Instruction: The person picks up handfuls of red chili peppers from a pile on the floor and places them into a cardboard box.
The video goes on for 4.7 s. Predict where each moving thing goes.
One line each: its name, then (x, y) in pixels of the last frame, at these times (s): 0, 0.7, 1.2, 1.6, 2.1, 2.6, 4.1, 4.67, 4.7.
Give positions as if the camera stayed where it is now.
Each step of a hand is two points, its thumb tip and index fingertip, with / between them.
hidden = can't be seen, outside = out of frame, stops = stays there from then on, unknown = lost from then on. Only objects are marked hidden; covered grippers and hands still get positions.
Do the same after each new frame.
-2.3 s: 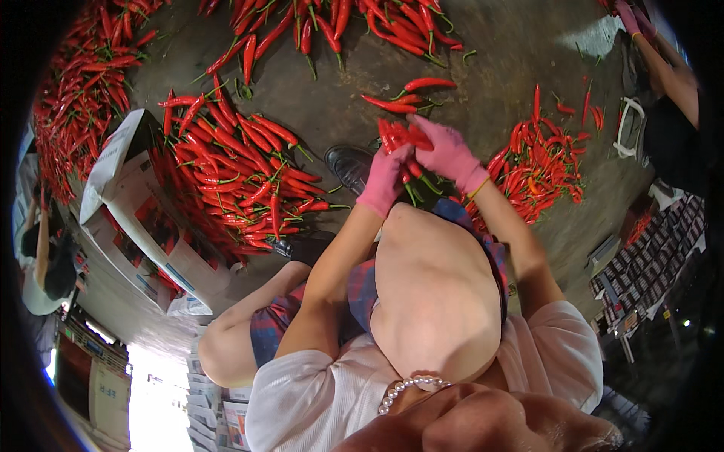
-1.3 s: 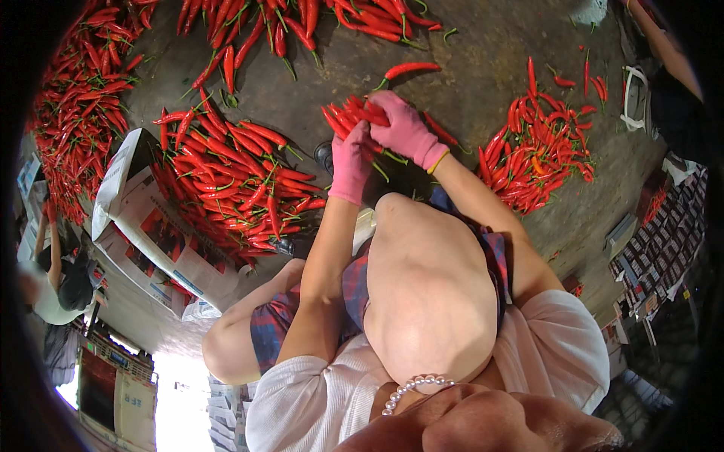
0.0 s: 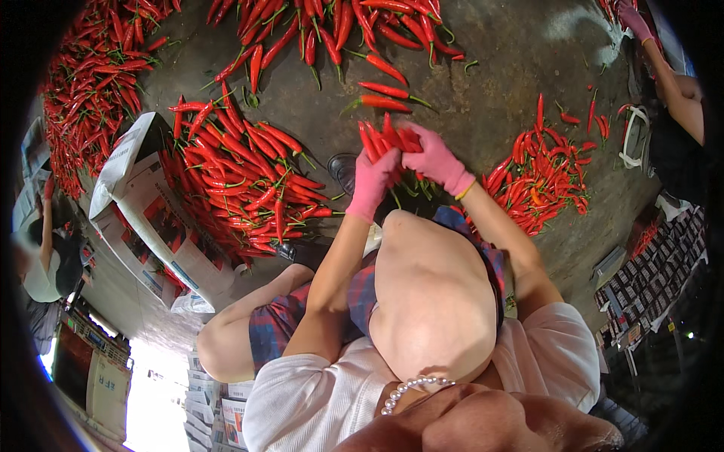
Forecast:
bunch of red chili peppers: (388, 141) (402, 129) (406, 93) (427, 90) (350, 71) (286, 62) (355, 141) (389, 114) (389, 112)
left hand: (393, 145)/(389, 134) (403, 131)/(395, 108) (406, 98)/(403, 75) (430, 96)/(410, 62) (344, 67)/(332, 62) (285, 65)/(274, 58) (357, 151)/(347, 134) (390, 114)/(379, 99) (392, 117)/(376, 98)
right hand: (401, 152)/(390, 126) (410, 137)/(406, 123) (406, 99)/(398, 83) (422, 96)/(416, 86) (350, 68)/(344, 56) (294, 61)/(283, 60) (364, 145)/(350, 125) (403, 112)/(387, 114) (403, 114)/(387, 116)

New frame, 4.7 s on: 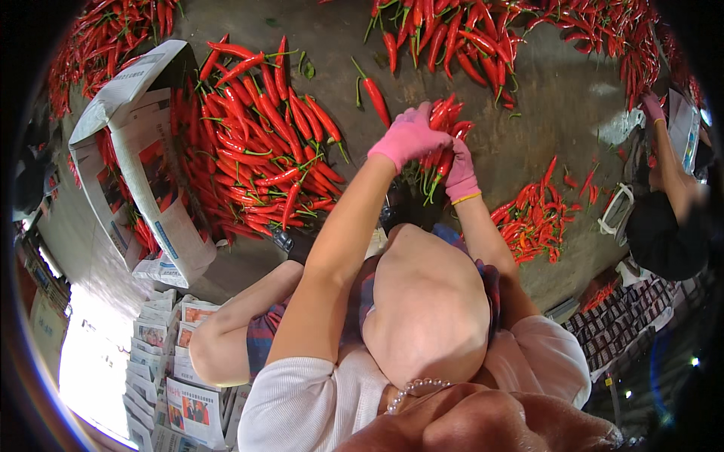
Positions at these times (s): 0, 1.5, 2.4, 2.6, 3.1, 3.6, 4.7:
bunch of red chili peppers: (441, 133) (268, 78) (292, 35) (139, 78) (143, 240) (161, 253) (170, 240)
left hand: (450, 141)/(433, 116) (277, 81)/(287, 72) (292, 24)/(290, 5) (133, 78)/(158, 55) (141, 241)/(137, 224) (188, 258)/(180, 253) (187, 285)/(174, 280)
right hand: (450, 139)/(435, 136) (285, 65)/(273, 47) (318, 11)/(302, 4) (164, 35)/(151, 15) (141, 232)/(147, 219) (163, 244)/(153, 232) (158, 215)/(156, 208)

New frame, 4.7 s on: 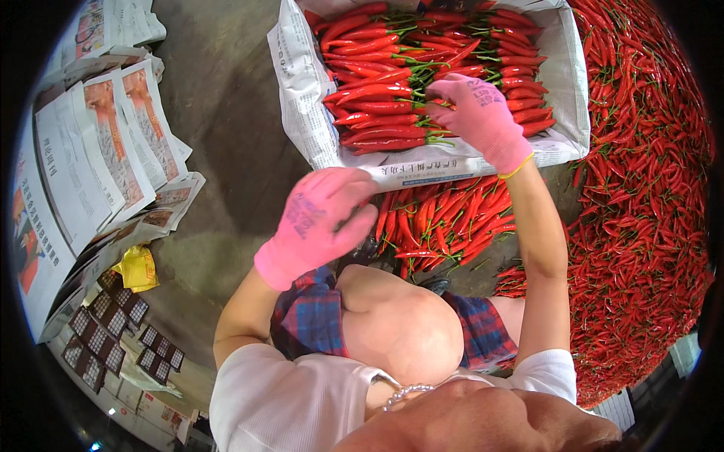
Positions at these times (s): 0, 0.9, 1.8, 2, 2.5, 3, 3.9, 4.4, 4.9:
bunch of red chili peppers: hidden hidden hidden hidden hidden (497, 223) (499, 238) (509, 228) (461, 229)
left hand: (366, 204)/(377, 180) (367, 234)/(382, 216) (554, 238)/(574, 238) (546, 248)/(557, 239) (505, 238)/(511, 218) (506, 224)/(505, 218) (501, 244)/(494, 241) (501, 242)/(504, 234) (456, 232)/(466, 228)
right hand: (429, 104)/(432, 95) (470, 105)/(469, 76) (530, 258)/(547, 267) (512, 269)/(534, 266) (510, 292)/(518, 286) (506, 250)/(513, 251) (496, 256)/(502, 248) (481, 261)/(480, 252) (475, 277)/(476, 271)

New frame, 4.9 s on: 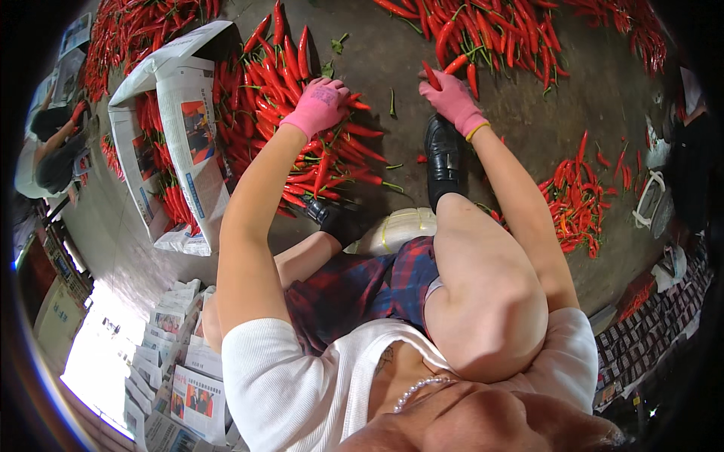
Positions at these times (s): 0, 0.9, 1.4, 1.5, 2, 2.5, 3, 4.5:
bunch of red chili peppers: (344, 102) (396, 90) (399, 95) (403, 91) (444, 61) (383, 37) (402, 62) (362, 73)
left hand: (345, 109)/(345, 94) (394, 89)/(403, 76) (386, 101)/(398, 85) (390, 90)/(402, 74) (436, 70)/(435, 49) (370, 44)/(370, 30) (386, 64)/(395, 50) (353, 67)/(365, 56)
right hand: (425, 82)/(427, 74) (463, 38)/(473, 28) (484, 97)/(476, 82) (479, 97)/(470, 83) (465, 37)/(449, 17) outside outside (441, 25)/(437, 24)

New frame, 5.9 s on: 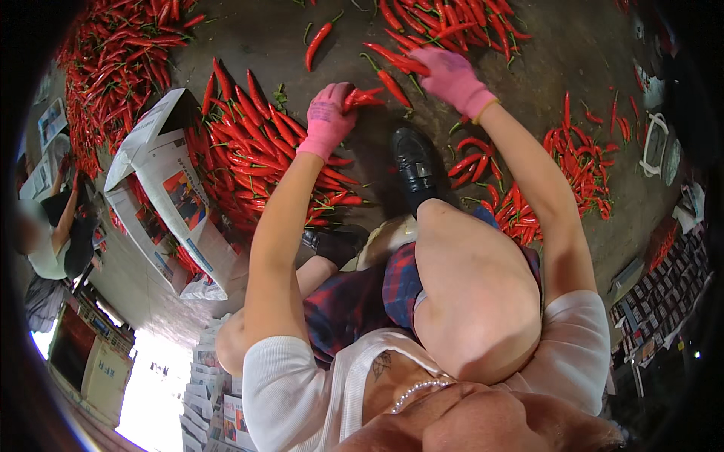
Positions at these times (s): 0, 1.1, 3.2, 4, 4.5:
bunch of red chili peppers: (359, 99) (403, 107) (434, 56) (468, 144) (471, 81)
left hand: (350, 105)/(351, 86) (391, 108)/(401, 91) (432, 56)/(438, 51) (463, 144)/(454, 120) (473, 86)/(454, 54)
right hand: (419, 76)/(407, 54) (394, 55)/(391, 45) (436, 47)/(437, 44) (468, 152)/(457, 139) (476, 87)/(473, 71)

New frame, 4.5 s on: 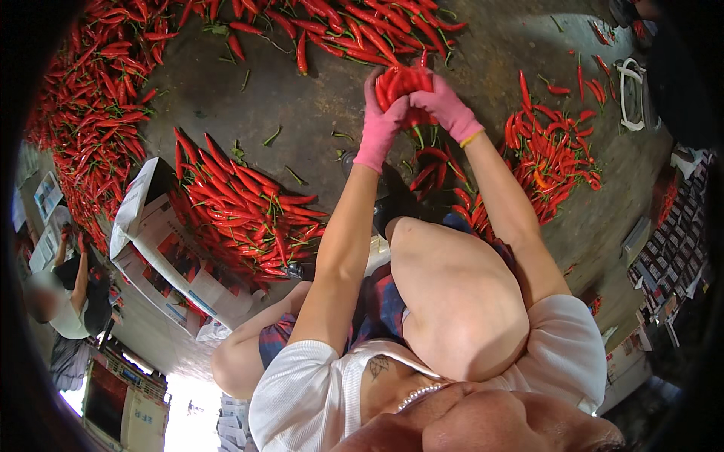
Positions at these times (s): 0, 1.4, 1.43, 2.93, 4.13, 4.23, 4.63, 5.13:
bunch of red chili peppers: (404, 90) (377, 96) (377, 96) (376, 98) (337, 38) (339, 34) (360, 106) (340, 117)
left hand: (405, 96)/(380, 67) (374, 99)/(360, 85) (377, 103)/(360, 87) (369, 95)/(361, 80) (332, 27)/(313, 16) (337, 23)/(325, 16) (357, 111)/(334, 83) (327, 116)/(324, 99)
right hand: (410, 95)/(405, 78) (379, 107)/(370, 101) (381, 108)/(372, 102) (379, 90)/(366, 89) (352, 28)/(336, 33) (356, 16)/(342, 20) (371, 108)/(345, 86) (336, 107)/(317, 99)

